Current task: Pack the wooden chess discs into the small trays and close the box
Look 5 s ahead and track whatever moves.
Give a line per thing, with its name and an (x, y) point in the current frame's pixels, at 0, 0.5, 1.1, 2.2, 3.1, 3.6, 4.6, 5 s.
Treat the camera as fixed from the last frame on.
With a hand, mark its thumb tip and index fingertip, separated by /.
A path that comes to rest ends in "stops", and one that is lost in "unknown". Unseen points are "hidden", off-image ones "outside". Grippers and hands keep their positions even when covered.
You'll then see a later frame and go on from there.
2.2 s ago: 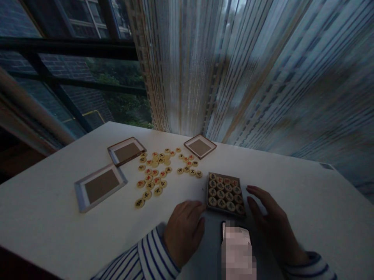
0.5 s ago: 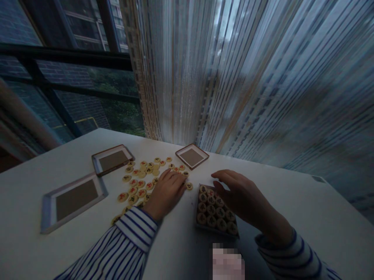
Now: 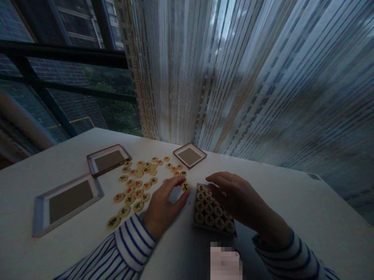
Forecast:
round wooden chess disc with black character: (185, 187) (194, 198) (197, 199) hidden hidden hidden hidden hidden
left hand: (186, 191)/(184, 178) (197, 205)/(196, 190) (201, 207)/(196, 192) (198, 199)/(192, 191) (192, 196)/(192, 191) (192, 197)/(193, 192) (193, 201)/(196, 197) (193, 201)/(195, 197)
right hand: (211, 186)/(204, 182) (207, 201)/(197, 196) (204, 205)/(199, 201) (203, 204)/(197, 197) (213, 194)/(209, 189) (214, 192)/(211, 188) stops

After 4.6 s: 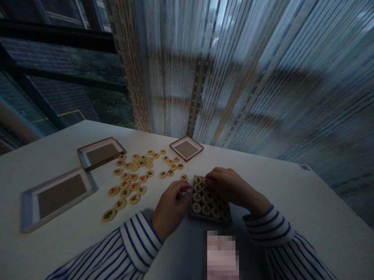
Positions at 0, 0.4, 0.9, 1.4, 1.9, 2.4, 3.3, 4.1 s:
left hand: (189, 192)/(192, 188) (189, 192)/(192, 189) (190, 193)/(193, 189) (190, 193)/(193, 189) (191, 195)/(194, 194) (193, 196)/(194, 197) (180, 185)/(180, 188) (170, 175)/(169, 168)
right hand: (208, 183)/(206, 181) (210, 181)/(207, 181) (212, 182)/(207, 183) (212, 182)/(207, 182) (217, 175)/(211, 174) (214, 177)/(210, 177) (213, 172)/(207, 170) (201, 173)/(195, 169)

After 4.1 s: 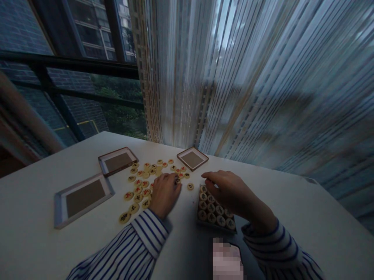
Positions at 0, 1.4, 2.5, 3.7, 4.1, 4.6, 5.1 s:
round wooden chess disc with black character: (177, 180) (195, 188) (204, 190) (220, 189) (219, 190) stops
left hand: (179, 183)/(178, 176) (197, 194)/(194, 186) (198, 190)/(198, 190) (200, 198)/(198, 192) stops
right hand: (208, 181)/(202, 177) (199, 186)/(195, 187) (205, 193)/(203, 189) (223, 192)/(221, 193) (222, 193)/(222, 194) (223, 194)/(223, 194) (224, 192)/(220, 190)

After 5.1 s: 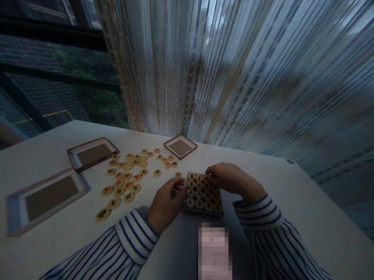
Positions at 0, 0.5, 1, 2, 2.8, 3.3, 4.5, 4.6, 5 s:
round wooden chess disc with black character: (160, 157) (160, 157) (160, 157) (160, 157) (160, 157) (159, 157) (157, 165) (159, 166) (172, 172)
left hand: (187, 187)/(185, 181) (186, 188)/(185, 183) (186, 187)/(186, 183) (181, 186)/(183, 182) (150, 173)/(150, 163) (145, 172)/(148, 163) (146, 161)/(155, 164) (150, 162)/(157, 167) (162, 170)/(165, 175)
right hand: (212, 178)/(207, 177) (211, 178)/(206, 178) (211, 178)/(205, 178) (205, 172)/(201, 172) (174, 165)/(173, 164) (157, 159)/(158, 154) (151, 169)/(149, 163) (154, 172)/(152, 164) (168, 178)/(166, 169)

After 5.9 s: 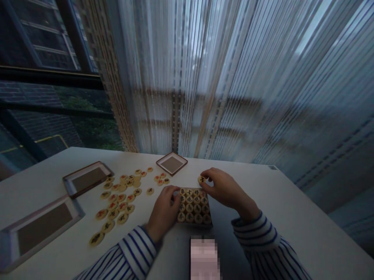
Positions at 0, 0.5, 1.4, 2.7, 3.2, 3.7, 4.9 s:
round wooden chess disc with black character: (202, 180) (206, 182) (204, 190) stops
right hand: (202, 182)/(201, 179) (205, 184)/(205, 183) (203, 193)/(204, 193) (205, 192)/(205, 192) (206, 192)/(202, 191) (206, 192)/(202, 193) (209, 189)/(206, 183)

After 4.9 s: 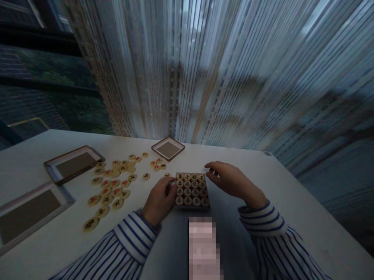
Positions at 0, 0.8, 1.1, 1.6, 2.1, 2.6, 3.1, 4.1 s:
left hand: (175, 184)/(177, 180) (178, 207)/(179, 186) (177, 206)/(178, 187) (178, 205)/(178, 187) (177, 205)/(178, 187) (178, 205)/(177, 187) (174, 196)/(171, 185) (143, 159)/(145, 156)
right hand: (208, 173)/(204, 168) (209, 211)/(205, 194) (209, 208)/(205, 193) (210, 206)/(205, 193) (210, 207)/(205, 193) (210, 208)/(206, 193) (216, 196)/(212, 189) (203, 157)/(201, 163)

